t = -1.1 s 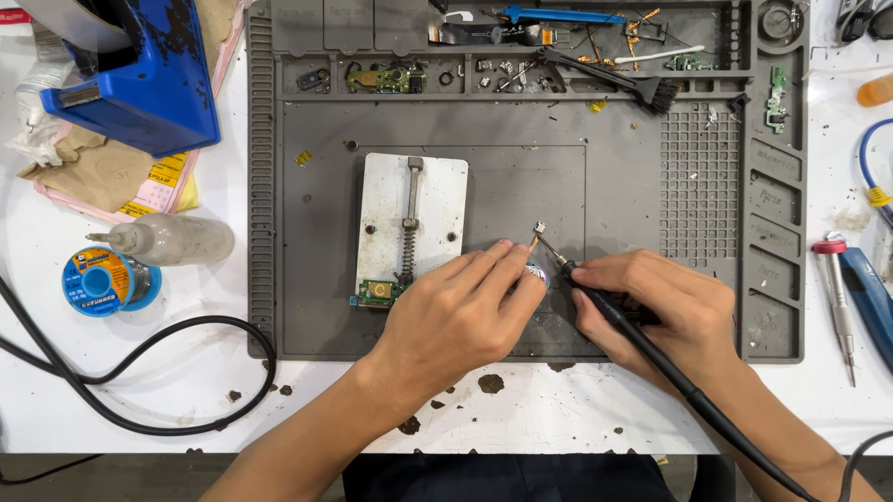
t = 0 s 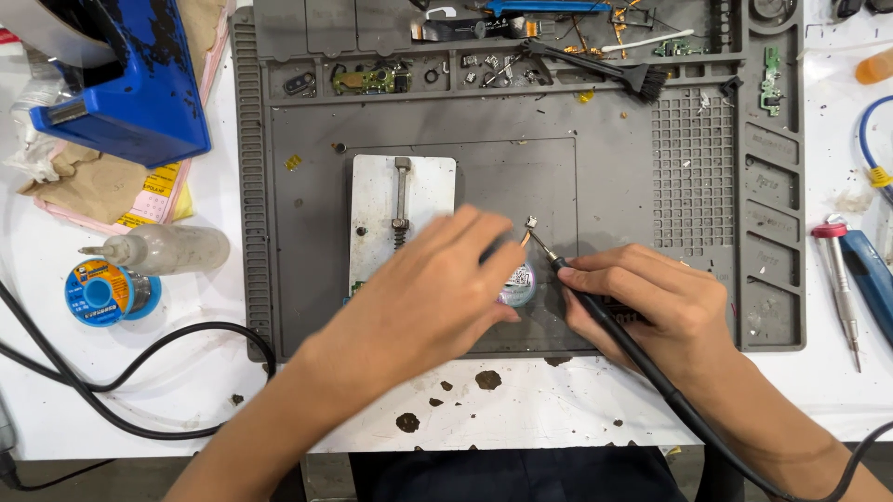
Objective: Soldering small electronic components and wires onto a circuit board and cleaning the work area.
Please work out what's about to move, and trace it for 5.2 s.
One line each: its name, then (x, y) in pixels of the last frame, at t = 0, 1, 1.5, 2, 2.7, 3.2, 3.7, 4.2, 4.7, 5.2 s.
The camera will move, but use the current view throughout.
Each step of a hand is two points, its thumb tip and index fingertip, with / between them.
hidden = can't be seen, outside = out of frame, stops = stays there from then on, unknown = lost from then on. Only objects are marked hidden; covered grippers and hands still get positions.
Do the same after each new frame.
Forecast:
black soldering iron: (617, 329) (612, 329) (614, 332) (615, 331) (609, 330) (604, 328) (602, 328) (587, 331) (581, 334) (576, 337)
metal tweezers: hidden hidden hidden hidden (525, 152) (528, 169) (524, 174) (523, 178) stops
left hand: (507, 320)/(501, 263) outside/(529, 21) outside outside (529, 168)/(530, 179) (527, 185)/(522, 193) (529, 193)/(520, 198) stops

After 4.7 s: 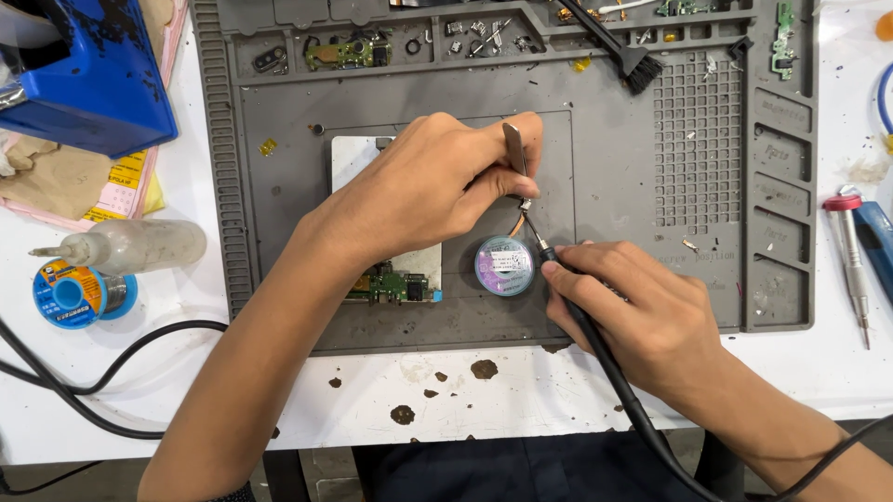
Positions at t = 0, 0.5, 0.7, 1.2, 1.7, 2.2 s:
right hand: (551, 273)/(558, 272) (544, 279)/(552, 272) (544, 275)/(553, 274) (546, 275)/(552, 273) (547, 286)/(549, 275) (547, 291)/(548, 278)

